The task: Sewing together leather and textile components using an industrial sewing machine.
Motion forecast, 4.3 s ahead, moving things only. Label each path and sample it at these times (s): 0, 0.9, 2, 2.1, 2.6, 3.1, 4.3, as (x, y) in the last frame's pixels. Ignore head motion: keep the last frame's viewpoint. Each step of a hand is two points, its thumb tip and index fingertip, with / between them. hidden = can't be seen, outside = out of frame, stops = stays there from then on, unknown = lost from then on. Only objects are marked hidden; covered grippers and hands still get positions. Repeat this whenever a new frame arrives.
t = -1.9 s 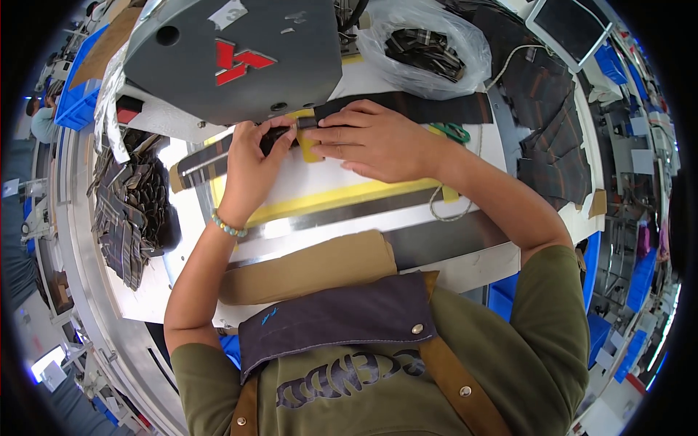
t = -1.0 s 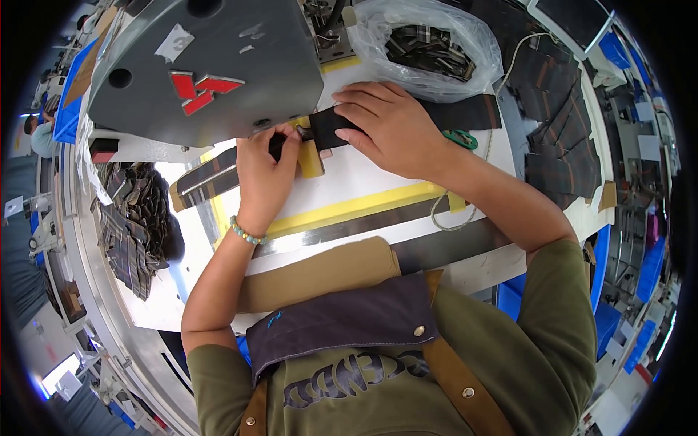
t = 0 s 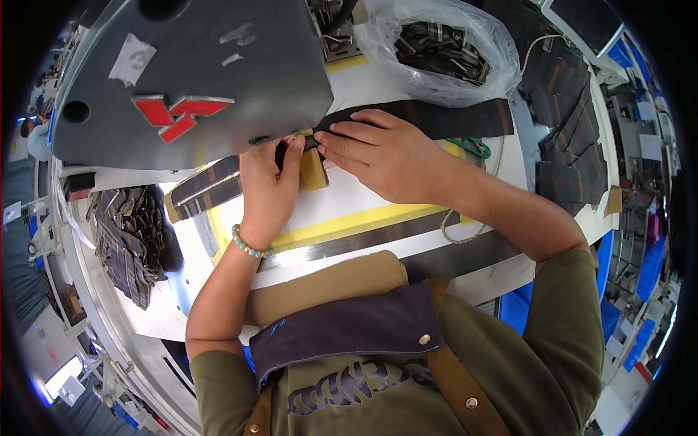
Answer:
dark plaid fabric strip with zipper: (330, 124) (327, 127) (337, 137) (337, 135) (328, 129) stops
small plaid fabric tab: (310, 141) (306, 140) (323, 136) (324, 135) (317, 138) (313, 139) (308, 141)
left hand: (303, 142)/(292, 145) (292, 161)/(289, 148) (309, 182)/(313, 142) (313, 180)/(315, 141) (296, 171)/(302, 143) (320, 180)/(316, 142) (294, 181)/(291, 136)

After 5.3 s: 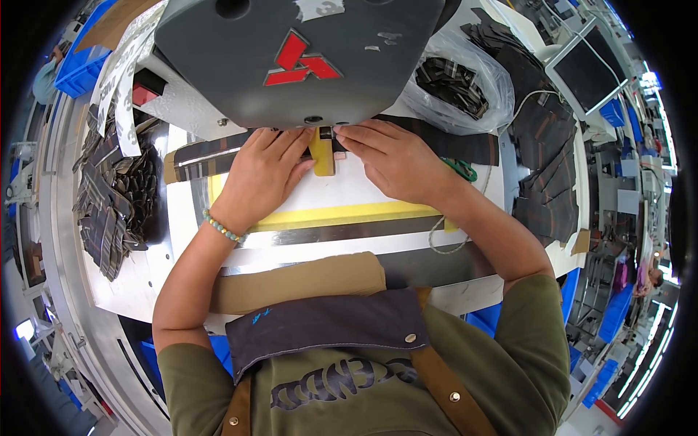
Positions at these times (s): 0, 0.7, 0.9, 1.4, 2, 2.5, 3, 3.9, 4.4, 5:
dark plaid fabric strip with zipper: (337, 137) (337, 138) (340, 138) (335, 131) (341, 117) (340, 126) (336, 136) stops
left hand: (308, 162)/(309, 128) (305, 160)/(310, 128) (306, 159)/(311, 127) (302, 147)/(303, 125) (296, 134)/(295, 120) (298, 149)/(306, 123) (297, 152)/(305, 128) (297, 153)/(305, 125) (299, 154)/(304, 128) (300, 157)/(307, 131)
right hand: (368, 162)/(344, 139) (367, 158)/(346, 138) (366, 158)/(346, 138) (363, 145)/(345, 128) (364, 135)/(353, 123) (354, 168)/(341, 159) (363, 154)/(347, 143) (364, 151)/(352, 141) (364, 154)/(355, 144) (366, 160)/(356, 149)

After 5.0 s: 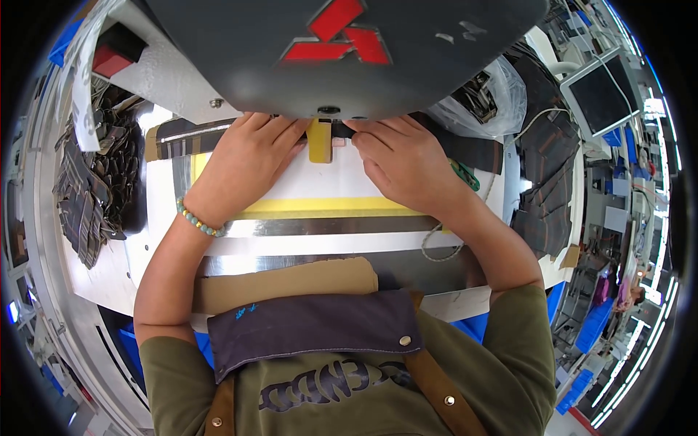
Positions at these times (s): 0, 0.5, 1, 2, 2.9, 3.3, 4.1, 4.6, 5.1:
dark plaid fabric strip with zipper: (341, 130) (341, 134) (342, 132) (340, 124) (340, 129) (340, 131) (338, 120) (335, 135) (322, 189)
green thread snips: (466, 175) (466, 175) (466, 175) (466, 175) (466, 175) (466, 175) (466, 175) (466, 175) (449, 168)
small plaid fabric tab: (325, 119) (325, 119) (325, 119) (325, 119) (325, 119) (325, 119) (325, 119) (319, 136) (316, 164)
left hand: (297, 149)/(307, 120) (292, 154)/(304, 122) (298, 151)/(304, 120) (265, 146)/(273, 121) (261, 151)/(274, 120) (258, 157)/(281, 116) (267, 142)/(282, 110) (265, 153)/(278, 119) (269, 191)/(284, 164)
right hand: (368, 158)/(360, 145) (366, 158)/(366, 153) (369, 160)/(363, 149) (367, 153)/(361, 141) (365, 155)/(361, 145) (368, 156)/(363, 148) (369, 141)/(351, 119) (362, 147)/(355, 134) (361, 196)/(359, 191)

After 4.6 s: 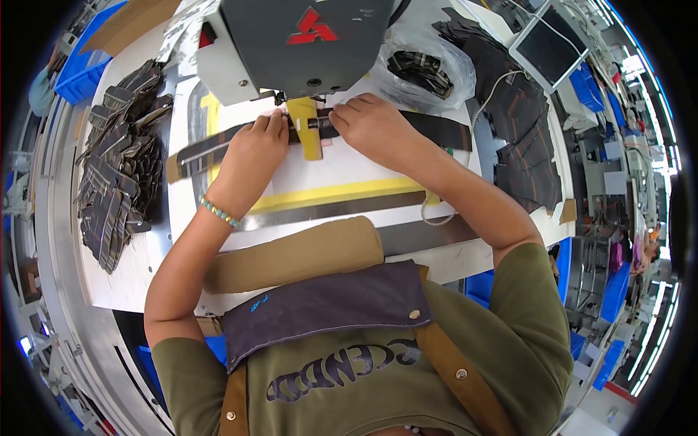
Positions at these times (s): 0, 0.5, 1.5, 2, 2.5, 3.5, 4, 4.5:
dark plaid fabric strip with zipper: (326, 124) (321, 163) (327, 197) (338, 195) (289, 200) (237, 245) (247, 175) (271, 171)
green thread snips: (447, 152) (428, 142) (379, 122) (340, 153) (419, 140) (453, 148) stops
small plaid fabric tab: (313, 123) (314, 141) (317, 190) (329, 187) (266, 193) (192, 255) hidden hidden
left hand: (271, 147)/(279, 118) (278, 173)/(288, 150) (292, 178)/(311, 174) (307, 179)/(325, 194) (232, 190)/(253, 181) (130, 274)/(126, 238) (222, 160)/(223, 125) (270, 170)/(268, 152)
right hand: (349, 130)/(341, 121) (353, 163)/(350, 159) (389, 140)/(378, 122) (342, 163)/(342, 152) (403, 141)/(416, 137) (369, 213)/(361, 208) (268, 177)/(262, 163) (311, 170)/(289, 145)

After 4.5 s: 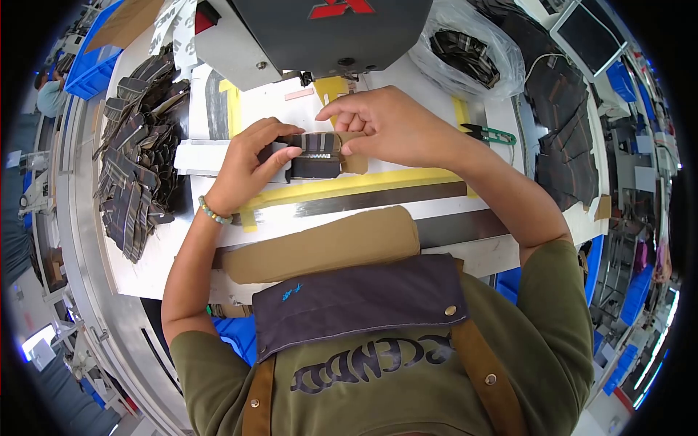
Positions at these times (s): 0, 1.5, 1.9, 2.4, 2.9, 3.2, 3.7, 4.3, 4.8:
dark plaid fabric strip with zipper: (300, 156) (295, 127) (296, 127) (296, 126) (298, 120) (301, 123) (291, 122) (299, 121) (300, 122)
left hand: (299, 155)/(296, 135) (291, 113)/(291, 105) (290, 113)/(291, 105) (291, 113)/(293, 104) (289, 120)/(286, 100) (284, 135)/(287, 111) (269, 122)/(272, 100) (284, 112)/(277, 107) (288, 115)/(285, 110)
right hand: (344, 155)/(319, 128) (372, 118)/(364, 75) (390, 97)/(385, 68) (389, 104)/(381, 94) (374, 136)/(356, 121) (375, 138)/(356, 121) (372, 139)/(353, 120) (380, 129)/(362, 110) (381, 133)/(360, 119)

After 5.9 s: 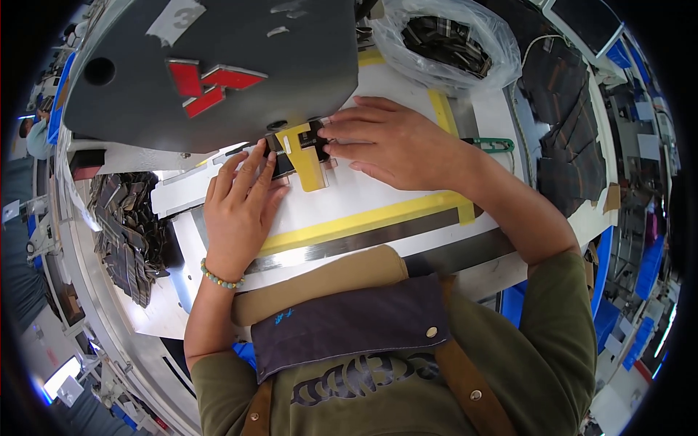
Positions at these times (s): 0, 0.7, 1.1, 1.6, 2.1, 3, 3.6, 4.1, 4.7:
dark plaid fabric strip with zipper: (276, 159) (275, 162) (279, 160) (279, 160) (280, 161) (278, 159) (258, 161) (229, 181) (220, 182)
left hand: (277, 190)/(269, 155) (275, 198)/(276, 159) (275, 198)/(274, 162) (277, 198)/(277, 155) (274, 198)/(277, 157) (278, 196)/(276, 157) (219, 193)/(220, 162) (219, 220)/(226, 198) (290, 232)/(279, 170)
right hand: (359, 166)/(331, 151) (356, 173)/(336, 155) (356, 173)/(334, 155) (357, 175)/(335, 148) (354, 175)/(334, 149) (351, 180)/(326, 153) (456, 26)/(444, 1) (427, 45)/(424, 37) (441, 58)/(436, 51)

